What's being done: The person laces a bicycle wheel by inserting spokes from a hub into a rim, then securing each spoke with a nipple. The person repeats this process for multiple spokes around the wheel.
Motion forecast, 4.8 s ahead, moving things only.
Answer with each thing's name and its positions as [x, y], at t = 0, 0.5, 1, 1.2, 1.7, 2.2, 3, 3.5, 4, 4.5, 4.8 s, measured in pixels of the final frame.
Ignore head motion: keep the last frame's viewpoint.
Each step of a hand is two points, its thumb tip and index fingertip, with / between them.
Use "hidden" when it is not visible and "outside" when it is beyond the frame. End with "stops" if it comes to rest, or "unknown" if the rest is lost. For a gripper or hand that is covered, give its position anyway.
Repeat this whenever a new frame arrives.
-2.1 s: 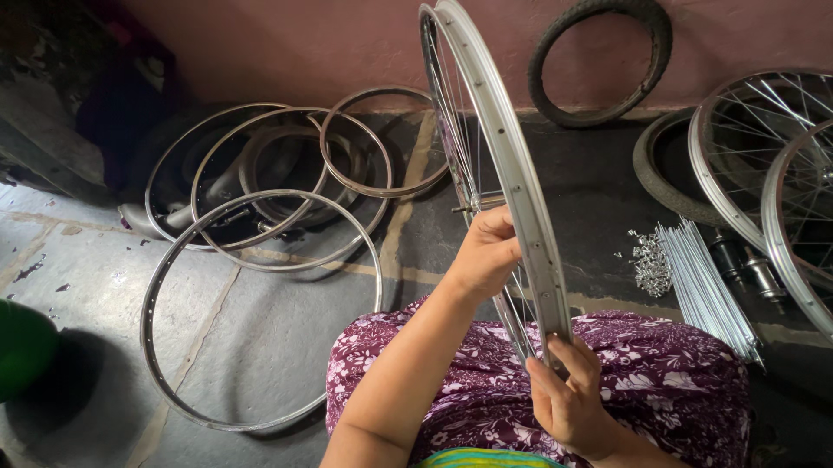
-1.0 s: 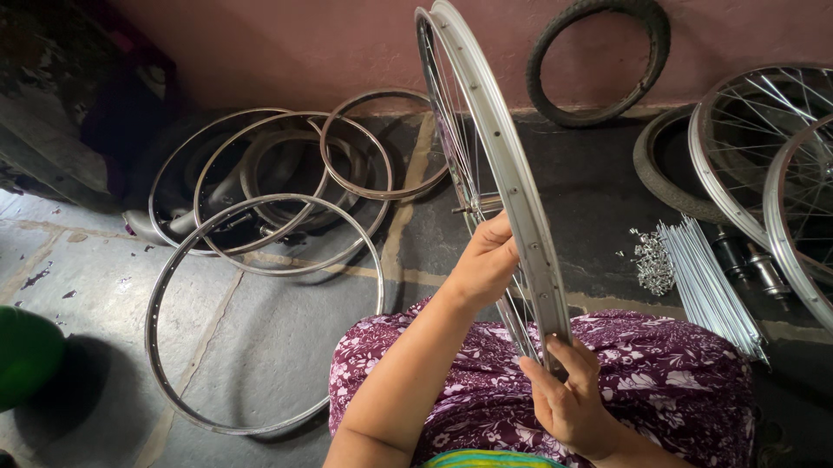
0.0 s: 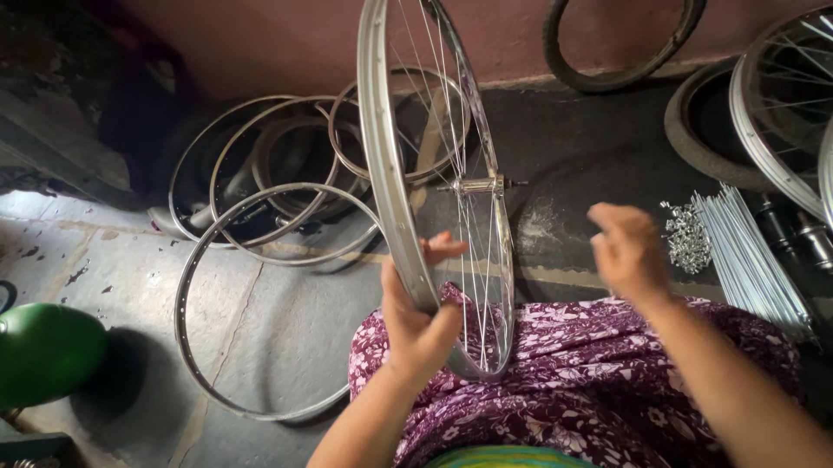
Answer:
partly laced silver bicycle wheel: [462, 186] [465, 166] [453, 163] [455, 165] [445, 162] [440, 161] [448, 161] [443, 161] [445, 161] [457, 161] [476, 162]
thin steel spoke: hidden hidden hidden hidden [746, 159] [613, 172] [598, 178] [587, 182] [589, 181] [578, 184] [555, 175]
left hand: [446, 308]/[422, 245] [432, 315]/[381, 270] [373, 293]/[336, 220] [368, 294]/[330, 225] [357, 284]/[309, 214] [341, 284]/[294, 209] [349, 289]/[306, 211] [351, 291]/[304, 213] [352, 291]/[308, 212] [365, 293]/[324, 214] [402, 304]/[364, 229]
right hand: [595, 237]/[593, 214] [739, 258]/[760, 252] [764, 249]/[768, 249] [762, 246]/[764, 245] [739, 160]/[736, 157] [628, 170]/[613, 168] [607, 174]/[594, 174] [599, 178]/[585, 178] [605, 177]/[591, 177] [585, 181]/[575, 181] [565, 175]/[554, 176]

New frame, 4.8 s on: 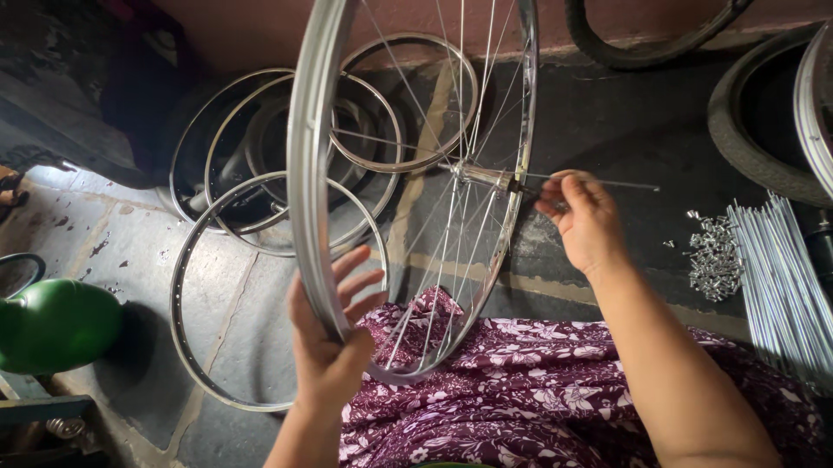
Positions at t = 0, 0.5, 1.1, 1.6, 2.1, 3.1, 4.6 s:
partly laced silver bicycle wheel: [449, 175] [471, 183] [460, 195] [459, 194] [460, 195] [454, 197] [428, 200]
thin steel spoke: [560, 178] [553, 184] [528, 197] [406, 193] [389, 173] [390, 196] hidden
left hand: [360, 332]/[310, 257] [357, 354]/[357, 269] [437, 184]/[440, 182] [327, 184]/[326, 178] [331, 148]/[325, 146] [395, 87]/[344, 95] [359, 306]/[357, 255]
right hand: [570, 179]/[559, 179] [561, 191]/[543, 171] [542, 205]/[534, 169] [538, 204]/[522, 181] [533, 208]/[519, 185] [528, 214]/[515, 187] [741, 223]/[744, 230]

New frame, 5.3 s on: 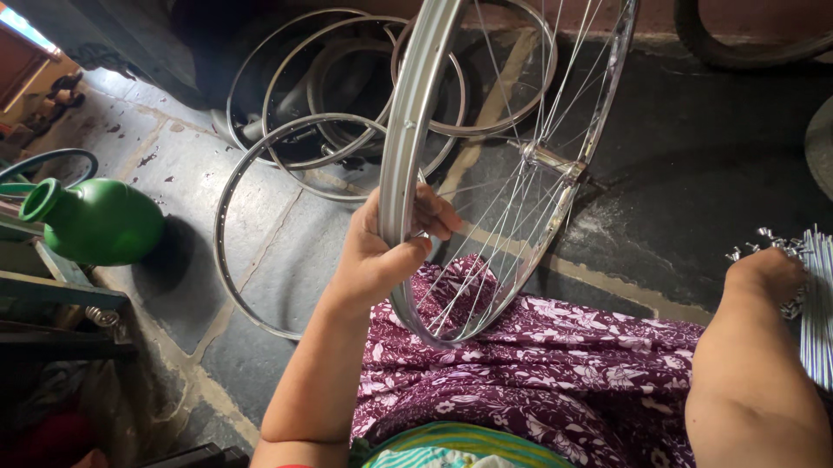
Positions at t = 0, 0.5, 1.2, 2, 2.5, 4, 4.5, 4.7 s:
partly laced silver bicycle wheel: [527, 153] [540, 157] [557, 181] [560, 183] [565, 179] [551, 184] stops
left hand: [423, 246]/[432, 197] [442, 250]/[453, 200] [581, 303]/[587, 269] [570, 264]/[584, 257] [586, 258]/[605, 260] [585, 259]/[600, 256] [594, 256]/[606, 253] [594, 250]/[610, 242]
right hand: [781, 250]/[795, 261] [781, 232]/[811, 233] [612, 364]/[605, 351] [535, 405]/[525, 399] [540, 415]/[525, 401] [589, 282]/[581, 271] [581, 294]/[566, 283] [581, 298]/[565, 291]

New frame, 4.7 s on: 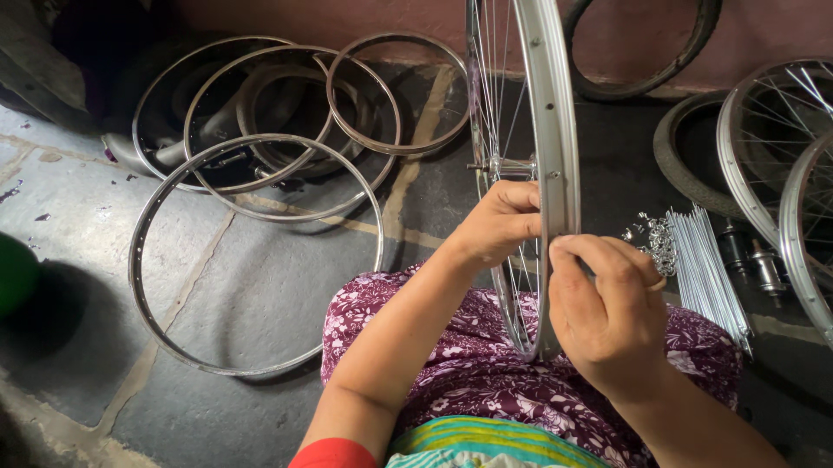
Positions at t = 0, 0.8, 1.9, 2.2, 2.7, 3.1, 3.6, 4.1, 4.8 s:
partly laced silver bicycle wheel: [519, 169] [518, 169] [522, 169] [523, 168] [522, 168] [522, 168] [490, 158] [489, 152] [469, 138]
small silver spoke nipple: [556, 239] [559, 250] [557, 310] [552, 310] [553, 309] [552, 310] hidden hidden hidden
left hand: [552, 225]/[562, 218] [553, 241]/[570, 245] [553, 252]/[564, 258] [547, 259]/[560, 259] [553, 257]/[560, 265] [553, 258]/[563, 261] [493, 268]/[471, 208] [455, 310]/[444, 279] [390, 286]/[365, 203]
right hand: [561, 254]/[554, 246] [565, 270]/[564, 255] [567, 328]/[592, 303] [563, 330]/[582, 307] [564, 330]/[575, 308] [563, 331]/[574, 310] [487, 334]/[488, 294] [669, 238]/[687, 221] [690, 255]/[695, 248]

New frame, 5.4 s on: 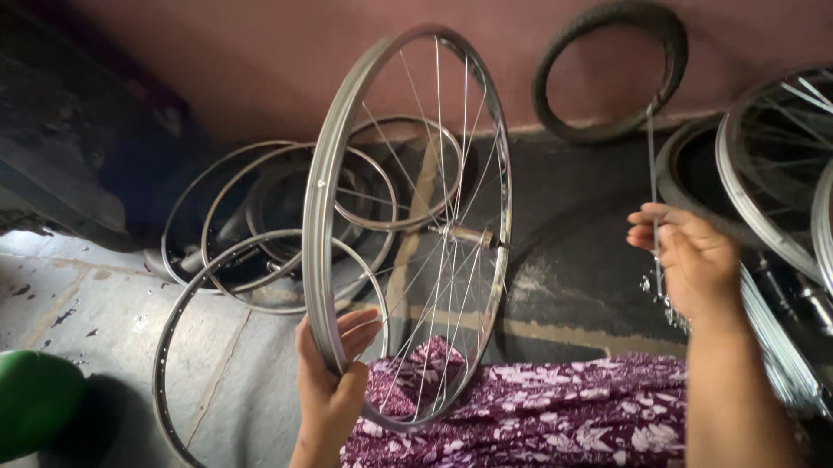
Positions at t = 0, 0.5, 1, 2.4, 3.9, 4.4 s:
partly laced silver bicycle wheel: [436, 233] [424, 225] [421, 224] [427, 226] [465, 239] [462, 242]
thin steel spoke: [655, 205] [576, 246] [566, 246] [566, 249] [479, 242] [446, 240]
left hand: [355, 369]/[325, 305] [309, 349]/[285, 274] [303, 349]/[273, 267] [308, 353]/[282, 271] [404, 227]/[410, 224] [372, 224]/[373, 218]
right hand: [664, 230]/[653, 217] [624, 247]/[596, 245] [601, 244]/[577, 244] [598, 245]/[575, 244] [515, 254]/[512, 230] [514, 254]/[512, 229]

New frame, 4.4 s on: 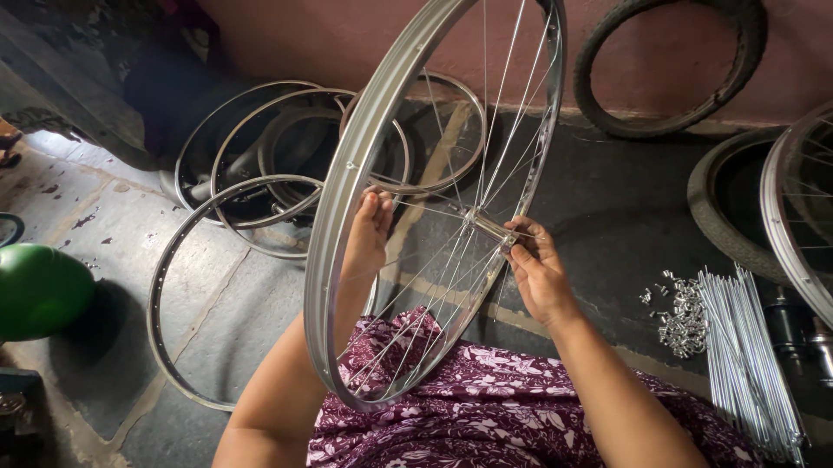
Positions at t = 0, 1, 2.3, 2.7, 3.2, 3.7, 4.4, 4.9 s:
partly laced silver bicycle wheel: [462, 218] [456, 213] [443, 217] [440, 220] [443, 219] [439, 220] [469, 233] [480, 236]
thin steel spoke: [445, 213] [405, 173] hidden hidden hidden hidden hidden hidden
left hand: [372, 184]/[375, 178] [436, 100]/[397, 91] [351, 286]/[364, 218] [359, 298]/[376, 230] [356, 308]/[376, 241] [393, 305]/[401, 242] [514, 391]/[515, 335] [496, 353]/[512, 336]
right hand: [513, 241]/[516, 215] [505, 246]/[504, 213] [672, 234]/[682, 233] [686, 280]/[704, 289] [691, 289]/[705, 303] [644, 242]/[646, 244] [527, 452]/[514, 443] outside/[476, 458]

